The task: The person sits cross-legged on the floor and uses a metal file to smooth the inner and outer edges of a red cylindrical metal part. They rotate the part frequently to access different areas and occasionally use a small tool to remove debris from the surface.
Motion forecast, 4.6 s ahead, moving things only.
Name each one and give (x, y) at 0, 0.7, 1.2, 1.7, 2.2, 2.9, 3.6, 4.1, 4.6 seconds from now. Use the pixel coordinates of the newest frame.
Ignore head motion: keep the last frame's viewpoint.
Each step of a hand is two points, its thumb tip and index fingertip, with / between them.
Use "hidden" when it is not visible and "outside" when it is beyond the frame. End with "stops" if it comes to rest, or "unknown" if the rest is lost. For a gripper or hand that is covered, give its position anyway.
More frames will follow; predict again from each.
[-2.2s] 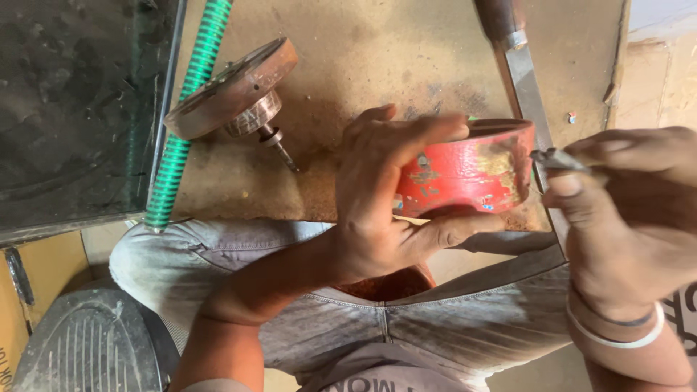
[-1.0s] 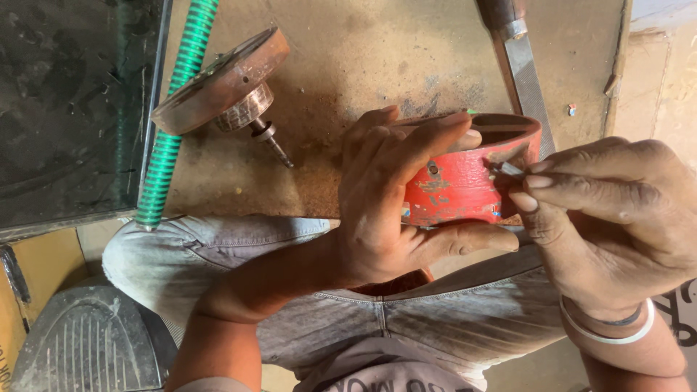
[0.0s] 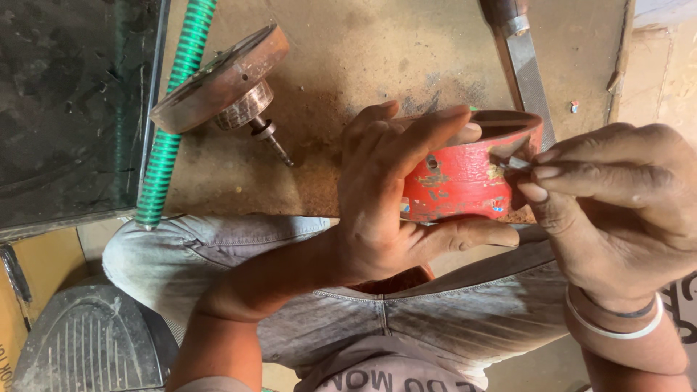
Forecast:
red cylindrical metal housing: (472, 167) (475, 168) (469, 163) (459, 154) (459, 155) (439, 122) (437, 138) (449, 152) (448, 153)
small black and silver chip-like scraper: (516, 163) (521, 173) (505, 167) (491, 153) (516, 158) (625, 112) (543, 146) (517, 141) (531, 127)
left hand: (511, 245)/(448, 113) (509, 249)/(458, 117) (507, 247)/(471, 126) (495, 216)/(468, 111) (497, 219)/(469, 108) (478, 186)/(447, 80) (489, 196)/(442, 75) (517, 219)/(472, 117) (520, 198)/(468, 123)
right hand: (531, 177)/(552, 180) (535, 189)/(554, 188) (534, 171)/(551, 161) (519, 158)/(532, 146) (527, 163)/(534, 155) (601, 126)/(603, 121) (526, 162)/(560, 135) (524, 175)/(537, 162) (531, 163)/(547, 149)

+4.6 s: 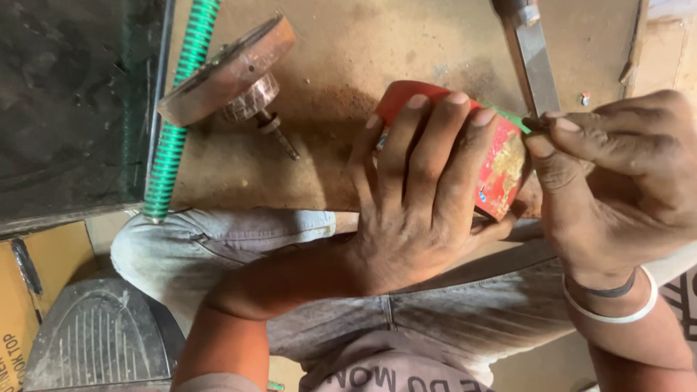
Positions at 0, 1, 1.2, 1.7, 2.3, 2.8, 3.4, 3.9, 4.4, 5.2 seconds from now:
red cylindrical metal housing: (454, 150) (452, 148) (453, 151) (456, 150) (461, 156) (450, 156) (467, 161) (445, 152) (435, 81) (433, 71)
small black and silver chip-like scraper: (538, 123) (518, 141) (523, 141) (528, 137) (532, 150) (533, 131) (566, 108) (588, 92) (603, 98) (507, 97)
left hand: (528, 195)/(475, 120) (534, 213)/(472, 121) (527, 209)/(475, 122) (537, 199)/(491, 127) (528, 195)/(498, 151) (516, 196)/(491, 155) (544, 229)/(510, 171) (490, 206)/(402, 115) (425, 105)/(379, 20) (420, 87)/(371, 28)
right hand: (538, 160)/(555, 145) (519, 176)/(533, 171) (535, 178)/(542, 168) (528, 169)/(538, 156) (535, 191)/(543, 177) (548, 167)/(551, 151) (554, 146)/(576, 151) (583, 115)/(613, 116) (596, 116)/(629, 89) (508, 120)/(520, 94)

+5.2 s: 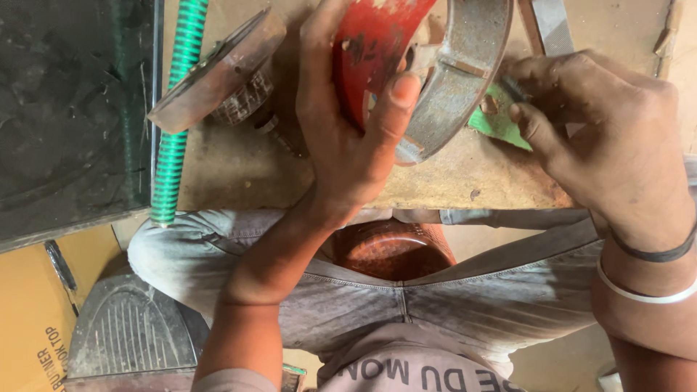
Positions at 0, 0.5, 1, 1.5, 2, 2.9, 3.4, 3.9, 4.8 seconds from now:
small black and silver chip-like scraper: (510, 87) (497, 79) stops
flat metal file with wooden handle: (556, 38) (560, 55) (681, 202) (682, 171) (645, 204) (590, 169) (604, 208) (610, 208) (644, 157)
left hand: (408, 83)/(352, 19) (425, 93)/(371, 14) (427, 91)/(364, 12) (423, 90)/(363, 18) (428, 92)/(373, 25) (417, 87)/(378, 37) (432, 103)/(381, 33) (425, 102)/(373, 33) (469, 117)/(484, 57)
right hand: (515, 109)/(528, 79) (540, 85)/(591, 49) (600, 83)/(620, 77) (682, 199)/(646, 179) outside/(638, 203) (660, 187)/(602, 172) (687, 242)/(622, 200) outside/(637, 188) outside/(667, 158)

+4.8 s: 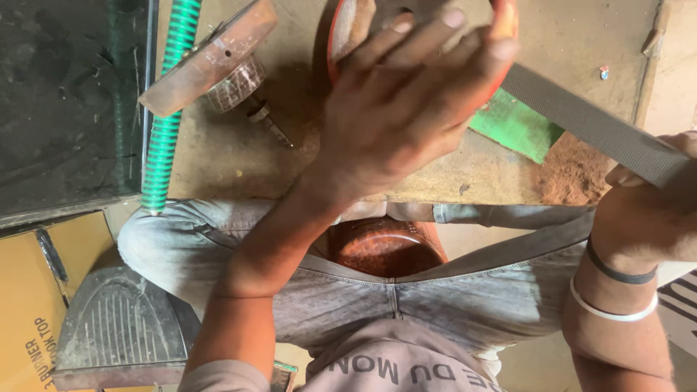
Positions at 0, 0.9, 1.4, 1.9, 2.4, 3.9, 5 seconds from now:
red cylindrical metal housing: (423, 46) (397, 24) (412, 38) (418, 41) (416, 45) (384, 49) (401, 52)
flat metal file with wooden handle: (643, 155) (636, 150) (613, 173) (593, 183) (579, 178) (563, 207) (560, 220)
left hand: (466, 108)/(480, 43) (406, 93)/outside (384, 63)/outside (396, 77)/outside (408, 71)/(375, 2) (394, 101)/(347, 7) (399, 122)/outside
right hand: outside/(666, 156) outside/(661, 159) outside/(649, 174) (665, 212)/(618, 175) (579, 182)/(568, 169) (559, 197)/(551, 184) (533, 190)/(534, 172)

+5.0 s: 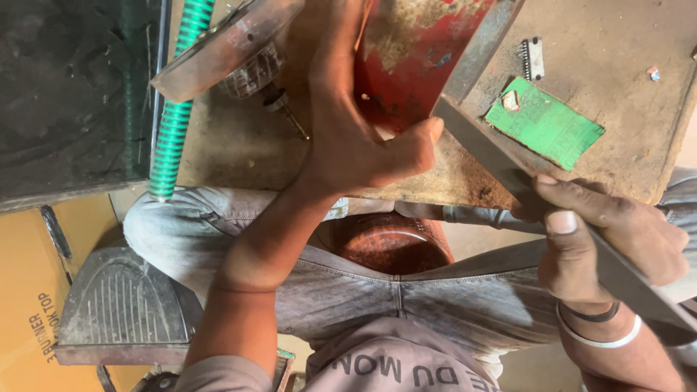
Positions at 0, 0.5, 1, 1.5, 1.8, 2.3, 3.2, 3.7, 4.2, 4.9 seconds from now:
flat metal file with wooden handle: (583, 234) (583, 226) (596, 227) (603, 216) (605, 216) (603, 217) (612, 217) (617, 209) (618, 202) (598, 228)
left hand: (420, 121)/outside (420, 123)/outside (419, 113)/outside (423, 116)/(393, 6) (423, 115)/(395, 15) (421, 118)/(392, 6) (423, 116)/(397, 5) (422, 116)/(401, 15) (417, 105)/(379, 22) (419, 107)/(389, 16)
right hand: (557, 201)/(558, 181) (581, 202)/(572, 180) (585, 204)/(576, 181) (591, 188)/(578, 177) (618, 186)/(599, 169) (613, 189)/(594, 175) (605, 193)/(592, 177) (615, 190)/(595, 178) (601, 183)/(586, 171) (583, 202)/(569, 179)

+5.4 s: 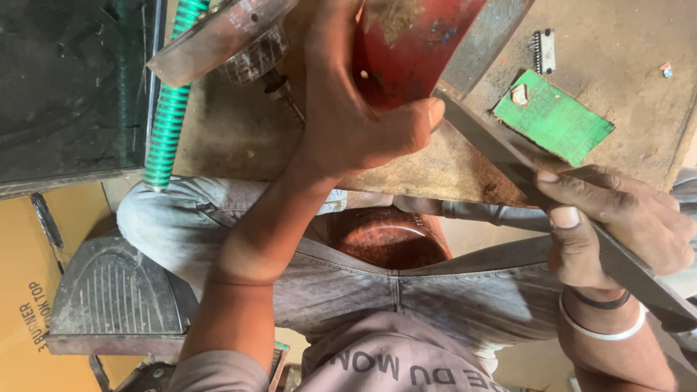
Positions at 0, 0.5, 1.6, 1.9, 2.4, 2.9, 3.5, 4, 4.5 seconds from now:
red cylindrical metal housing: (436, 41) (443, 40) (433, 37) (441, 39) (433, 41) (432, 43) (437, 47) (448, 52) (456, 53)
flat metal file with wooden handle: (583, 226) (577, 236) (573, 230) (572, 233) (578, 231) (590, 238) (597, 257) (591, 259) (589, 271)
left hand: (427, 98)/(406, 5) (429, 108)/(410, 2) (428, 100)/(408, 10) (431, 102)/(411, 13) (428, 103)/(406, 21) (430, 106)/(404, 30) (431, 104)/(406, 39) (425, 106)/(404, 28) (435, 111)/(415, 27)
right hand: (561, 197)/(566, 175) (549, 209)/(555, 184) (544, 201)/(550, 183) (537, 202)/(544, 182) (537, 206)/(547, 183) (547, 216)/(551, 194) (552, 225)/(552, 205) (553, 247)/(541, 206) (560, 244)/(547, 235)

